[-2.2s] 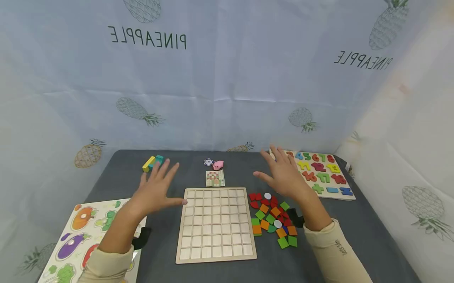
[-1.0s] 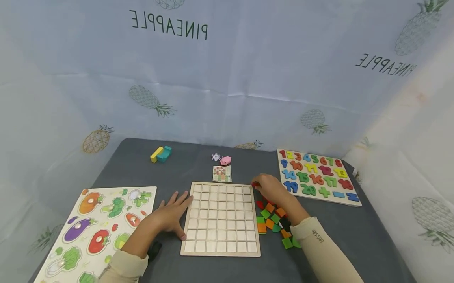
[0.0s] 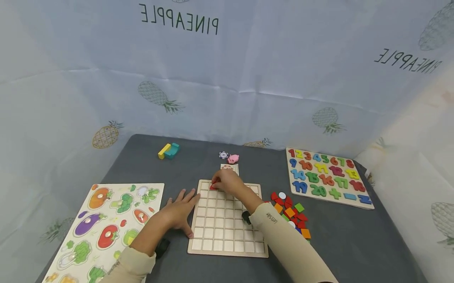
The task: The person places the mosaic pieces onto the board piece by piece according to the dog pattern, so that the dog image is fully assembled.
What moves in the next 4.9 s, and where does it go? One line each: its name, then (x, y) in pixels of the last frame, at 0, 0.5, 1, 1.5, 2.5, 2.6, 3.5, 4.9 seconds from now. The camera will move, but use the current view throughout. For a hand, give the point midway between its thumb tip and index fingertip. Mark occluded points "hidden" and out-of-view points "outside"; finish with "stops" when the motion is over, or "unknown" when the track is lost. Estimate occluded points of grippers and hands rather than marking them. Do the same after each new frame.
orange square tile: (278, 208) (278, 208) (278, 208) (280, 208) (222, 188) stops
red quarter-circle tile: (275, 196) (275, 196) (275, 196) (275, 196) hidden hidden (273, 194) (230, 188)
right hand: (211, 187) (213, 189) (271, 204) (277, 210) (220, 186) (220, 186) (272, 200) (227, 187)

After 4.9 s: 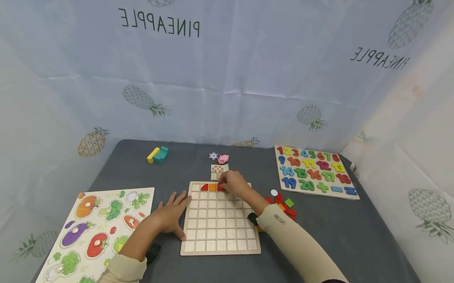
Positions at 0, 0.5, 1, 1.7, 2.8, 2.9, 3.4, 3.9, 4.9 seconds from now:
red quarter-circle tile: (269, 200) (269, 200) (269, 200) (265, 193) (196, 197) stops
green square tile: (264, 210) (264, 210) (264, 210) (264, 210) hidden hidden hidden (262, 209) (196, 204)
right hand: (218, 187) (218, 191) (262, 194) (263, 200) (193, 195) (193, 196) (214, 196) (263, 212) (192, 202)

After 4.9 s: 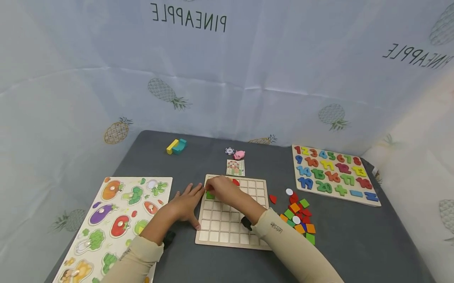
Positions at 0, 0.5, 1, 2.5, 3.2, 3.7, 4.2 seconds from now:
red quarter-circle tile: (273, 199) (273, 199) hidden (207, 206) stops
right hand: (207, 194) (209, 199) (268, 203) (204, 203) (204, 206) (229, 199) (285, 194)

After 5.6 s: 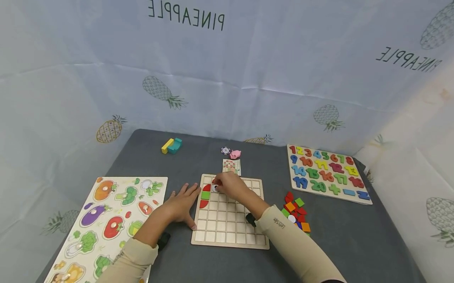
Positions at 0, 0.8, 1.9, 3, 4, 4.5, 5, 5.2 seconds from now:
round white eye tile: (292, 219) (292, 219) (292, 219) (292, 217) (252, 195) (232, 188) stops
right hand: (213, 188) (211, 187) (211, 189) (288, 216) (251, 195) (231, 187) (232, 191) (231, 191)

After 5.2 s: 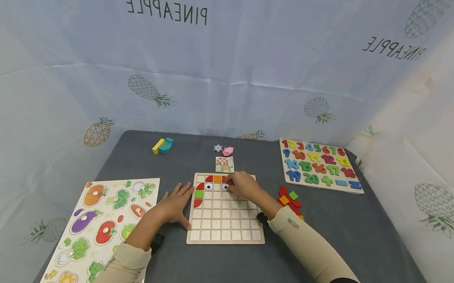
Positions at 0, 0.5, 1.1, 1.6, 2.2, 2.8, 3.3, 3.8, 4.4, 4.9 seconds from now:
red triangle tile: hidden hidden hidden (290, 207) (229, 188) (217, 187) stops
right hand: (224, 189) (234, 183) (292, 205) (292, 214) (229, 191) (216, 189) (216, 190) (215, 190) (257, 181) (284, 191)

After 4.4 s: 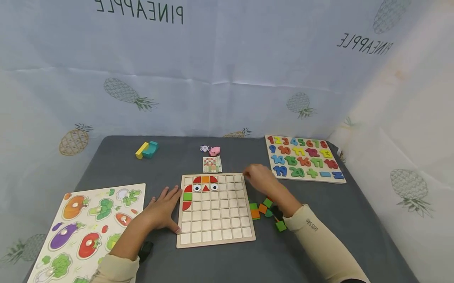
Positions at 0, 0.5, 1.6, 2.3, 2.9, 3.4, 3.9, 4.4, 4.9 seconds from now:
red quarter-circle tile: (270, 185) (271, 185) (215, 195) stops
red quarter-circle tile: (269, 190) (269, 190) (269, 190) (269, 190) hidden hidden (227, 202) (213, 206) (214, 206)
right hand: (244, 179) (271, 187) (213, 196) (211, 198) (238, 188) (268, 193) (226, 202) (212, 209) (213, 210)

